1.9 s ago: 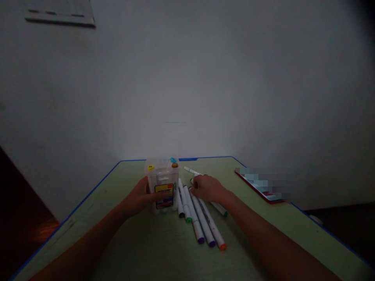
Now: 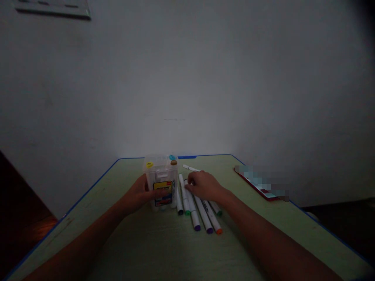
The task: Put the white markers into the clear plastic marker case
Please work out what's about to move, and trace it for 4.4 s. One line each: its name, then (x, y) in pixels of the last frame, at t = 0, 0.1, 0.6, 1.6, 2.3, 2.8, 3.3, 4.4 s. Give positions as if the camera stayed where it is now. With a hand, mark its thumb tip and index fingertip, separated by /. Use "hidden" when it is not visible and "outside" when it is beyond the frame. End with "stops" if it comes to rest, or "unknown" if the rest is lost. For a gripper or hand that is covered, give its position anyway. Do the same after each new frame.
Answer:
white marker with orange caps: (209, 212) (209, 212) (209, 212) (209, 212) (203, 205) (203, 204) (202, 202) hidden
white marker with dark green caps: (212, 202) (212, 202) (212, 202) (205, 195) (210, 195) stops
right hand: (188, 186)/(190, 186) (191, 184)/(193, 184) (199, 181)/(199, 182) (197, 184)/(199, 185) (196, 187)/(197, 185) stops

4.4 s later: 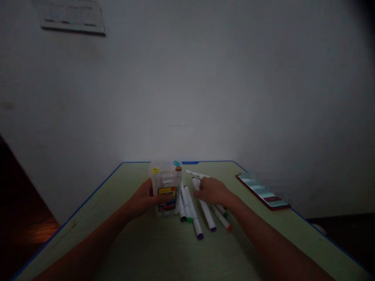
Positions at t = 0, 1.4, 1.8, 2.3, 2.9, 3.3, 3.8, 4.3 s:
white marker with purple caps: hidden (158, 168) (160, 179) (156, 181) stops
white marker with purple caps: (193, 212) (193, 212) (193, 212) (193, 212) (193, 212) (193, 211) (200, 184) (208, 151)
left hand: (173, 198)/(174, 182) (169, 200)/(169, 176) (169, 193)/(167, 183) (170, 193)/(168, 184) (172, 195)/(172, 184) (172, 196)/(172, 186) (173, 196)/(173, 185) (170, 200)/(171, 181)

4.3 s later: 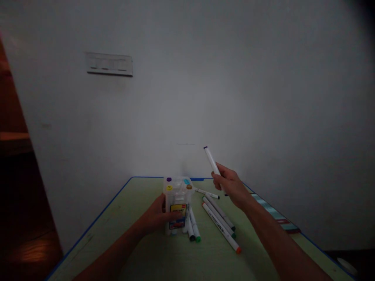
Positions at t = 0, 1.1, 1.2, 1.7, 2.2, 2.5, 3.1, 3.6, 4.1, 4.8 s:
white marker with purple caps: (216, 171) (194, 157) (189, 163) (181, 190) (181, 195) stops
right hand: (212, 174)/(208, 171) (197, 140)/(202, 145) (193, 144)/(196, 149) (179, 179)/(178, 180) (188, 175)/(189, 175) (208, 203)/(212, 205) (202, 211)/(203, 209) (208, 204)/(211, 208) (209, 211)/(210, 211) (203, 205)/(202, 199)

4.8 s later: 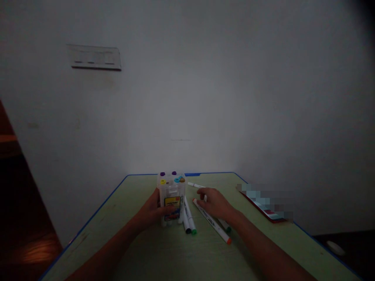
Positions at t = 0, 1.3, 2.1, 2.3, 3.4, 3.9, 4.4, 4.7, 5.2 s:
white marker with orange caps: (212, 221) (204, 226) (207, 231) (207, 231) (206, 232) (212, 226) (194, 165) (181, 151) (167, 176)
left hand: (175, 207)/(173, 189) (209, 253)/(219, 250) (139, 150)/(140, 150) (149, 176)/(151, 179) (166, 203)/(162, 188) (153, 194)/(157, 184) (150, 183)/(149, 180) (156, 190)/(154, 176) (164, 199)/(157, 178)
right hand: (197, 199)/(197, 194) (191, 207)/(183, 183) (196, 185)/(191, 185) (194, 190)/(190, 191) (201, 199)/(202, 195) (197, 198)/(191, 201) (213, 160)/(213, 164) (195, 137)/(197, 141) (170, 162)/(168, 166)

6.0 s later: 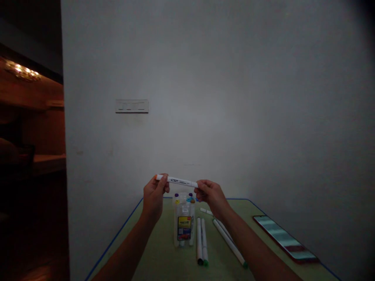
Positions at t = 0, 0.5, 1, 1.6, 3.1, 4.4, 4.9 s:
white marker with orange caps: (179, 182) (174, 186) (182, 211) (178, 213) (176, 218) stops
left hand: (166, 176)/(167, 178) (170, 175)/(170, 178) (185, 198)/(183, 194) (182, 192)/(177, 190) (174, 203)/(176, 196) stops
right hand: (197, 183)/(198, 186) (203, 206)/(202, 203) (195, 222)/(190, 205) (185, 238)/(189, 206) (220, 222)/(218, 219) (225, 223)/(225, 220) (222, 224)/(224, 220)

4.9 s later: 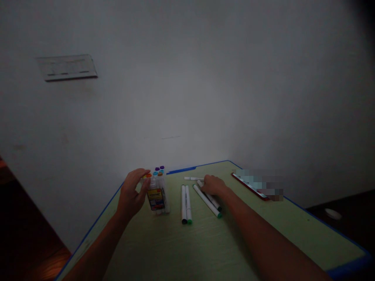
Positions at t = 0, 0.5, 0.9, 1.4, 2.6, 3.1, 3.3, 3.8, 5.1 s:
white marker with light green caps: (188, 205) (188, 205) (188, 205) (188, 206) (190, 186) (188, 163) (185, 152) (153, 158) (160, 187)
right hand: (203, 188)/(205, 184) (202, 190)/(204, 185) (197, 186)/(198, 184) (187, 201)/(187, 195) (189, 188)/(189, 179) (190, 167)/(189, 163) (189, 159)/(186, 154) (155, 151)/(161, 154) (200, 185)/(205, 184)

